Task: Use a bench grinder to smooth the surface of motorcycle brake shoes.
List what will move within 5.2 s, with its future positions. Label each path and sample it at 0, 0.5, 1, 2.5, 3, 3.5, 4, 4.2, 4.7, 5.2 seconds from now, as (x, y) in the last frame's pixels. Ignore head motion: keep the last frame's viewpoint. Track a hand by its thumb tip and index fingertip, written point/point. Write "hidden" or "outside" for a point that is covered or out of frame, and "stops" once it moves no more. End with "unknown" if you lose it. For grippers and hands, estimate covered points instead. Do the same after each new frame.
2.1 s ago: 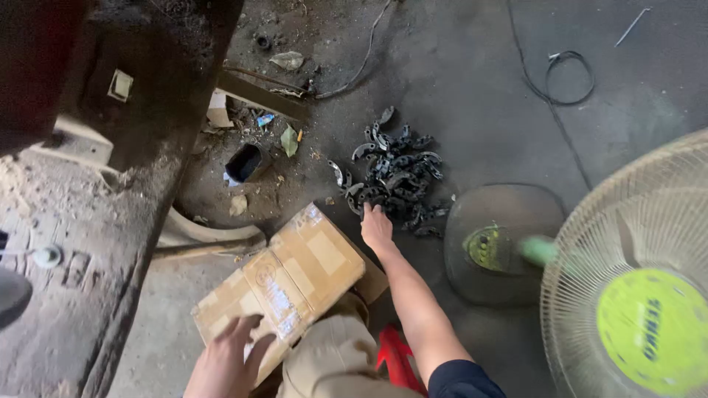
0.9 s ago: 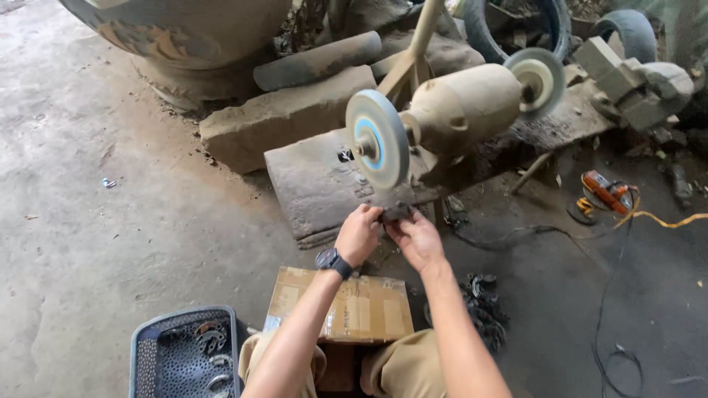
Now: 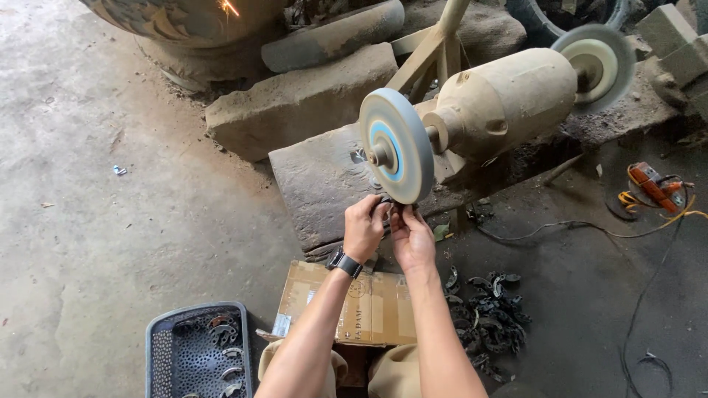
curved metal brake shoe: (391, 206) (388, 205) (386, 201) (389, 203) (396, 202) (377, 207) (374, 201) (371, 201) (374, 200) (376, 197)
left hand: (385, 203)/(383, 201) (382, 204)/(381, 201) (379, 205)/(379, 201) (385, 211)/(382, 206) (393, 209)/(391, 203) (368, 222)/(366, 216) (365, 216)/(365, 210) (364, 214)/(362, 210) (365, 216)/(366, 207) (366, 209)/(364, 201)
right hand: (409, 206)/(407, 198) (406, 207)/(403, 199) (402, 207)/(398, 201) (410, 202)/(408, 194) (418, 202)/(416, 195) (392, 208)/(389, 205) (386, 201)/(381, 197) (387, 200)/(383, 196) stops

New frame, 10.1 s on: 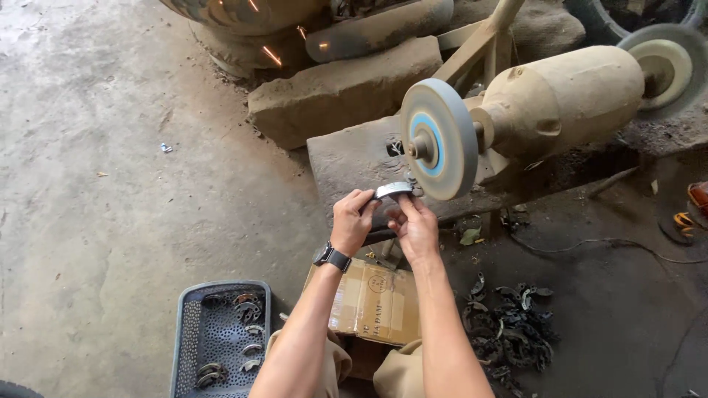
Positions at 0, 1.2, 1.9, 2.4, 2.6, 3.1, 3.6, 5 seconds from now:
curved metal brake shoe: (393, 190) (401, 198) (428, 204) (430, 204) (428, 201) (409, 198) (419, 196) (407, 193)
left hand: (377, 202)/(375, 193) (382, 208)/(381, 199) (415, 205)/(412, 202) (420, 202)/(420, 201) (420, 209)/(421, 210) (391, 209)/(390, 203) (407, 197)/(405, 197) (389, 200)/(392, 194)
right hand: (404, 196)/(400, 190) (414, 202)/(408, 196) (444, 200)/(439, 196) (447, 193)/(442, 190) (445, 191)/(441, 188) (418, 205)/(413, 201) (435, 199)/(428, 197) (421, 193)/(416, 188)

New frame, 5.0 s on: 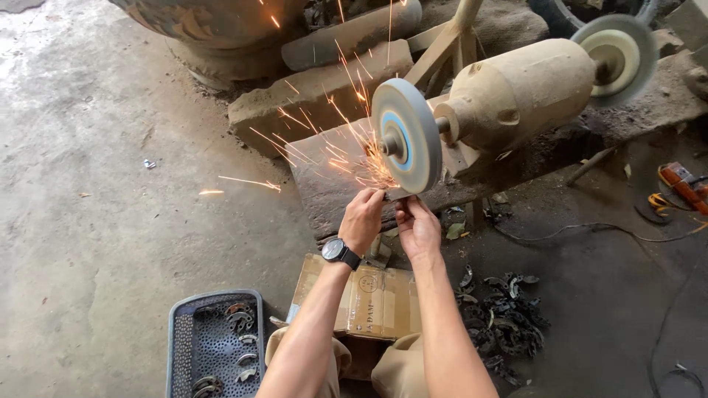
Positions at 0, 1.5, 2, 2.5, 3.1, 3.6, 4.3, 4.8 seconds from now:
curved metal brake shoe: (398, 196) (381, 192) (374, 193) (377, 191) (372, 191) (379, 194) (380, 192) (385, 205)
left hand: (381, 204)/(383, 197) (368, 208)/(367, 202) (359, 208)/(359, 201) (364, 205)/(362, 198) (357, 202)/(356, 196) (358, 207)/(358, 199) (366, 201)/(364, 194) (370, 223)/(368, 214)
right hand: (413, 196)/(408, 191) (394, 198)/(391, 193) (386, 199)/(381, 196) (392, 197)/(388, 192) (387, 198)/(383, 194) (390, 202)/(386, 196) (395, 202)/(393, 198) (399, 205)/(395, 200)

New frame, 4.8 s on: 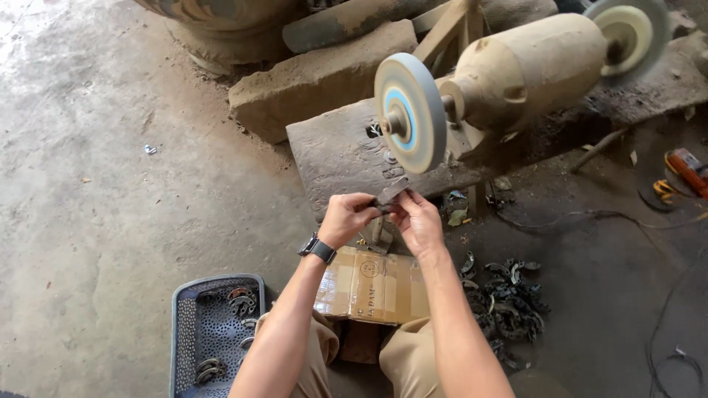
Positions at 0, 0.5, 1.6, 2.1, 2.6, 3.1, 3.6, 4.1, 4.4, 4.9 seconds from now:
curved metal brake shoe: (392, 191) (401, 198) (390, 180) (386, 180) (378, 176) (381, 183) (390, 187) (410, 190) stops
left hand: (376, 209)/(375, 200) (390, 219)/(388, 216) (378, 194)/(376, 190) (372, 194)/(370, 188) (363, 192)/(361, 187) (365, 196)/(363, 189) (375, 197)/(374, 187) (405, 203)/(402, 206) (407, 204)/(405, 210) (409, 202)/(408, 204)
right hand: (405, 192)/(401, 187) (413, 196)/(406, 193) (404, 185)/(403, 180) (400, 184)/(399, 179) (391, 183)/(388, 180) (393, 188)/(390, 183) (404, 189)/(399, 184) (429, 184)/(428, 181) stops

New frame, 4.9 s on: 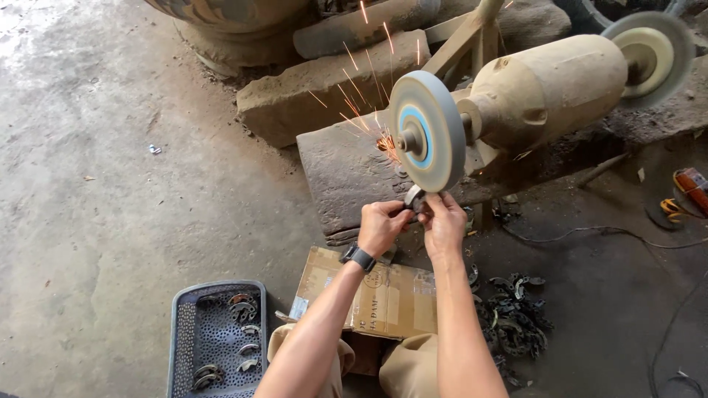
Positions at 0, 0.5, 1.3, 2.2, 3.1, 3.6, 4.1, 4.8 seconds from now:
curved metal brake shoe: (414, 197) (410, 194) (403, 194) (414, 188) (279, 265) (243, 335) (236, 330) hidden
left hand: (410, 210)/(409, 213) (401, 212)/(402, 209) (387, 210)/(385, 199) (403, 207)/(405, 203) (284, 296)/(284, 281) (242, 338)/(236, 338) (246, 333)/(242, 336) (232, 303)/(227, 305)
right hand: (429, 191)/(426, 186) (423, 196)/(421, 190) (419, 197)/(414, 190) (433, 188)/(427, 184) (356, 258)/(350, 255) (280, 296)/(278, 283) (277, 279)/(272, 267) (343, 302)/(337, 280)

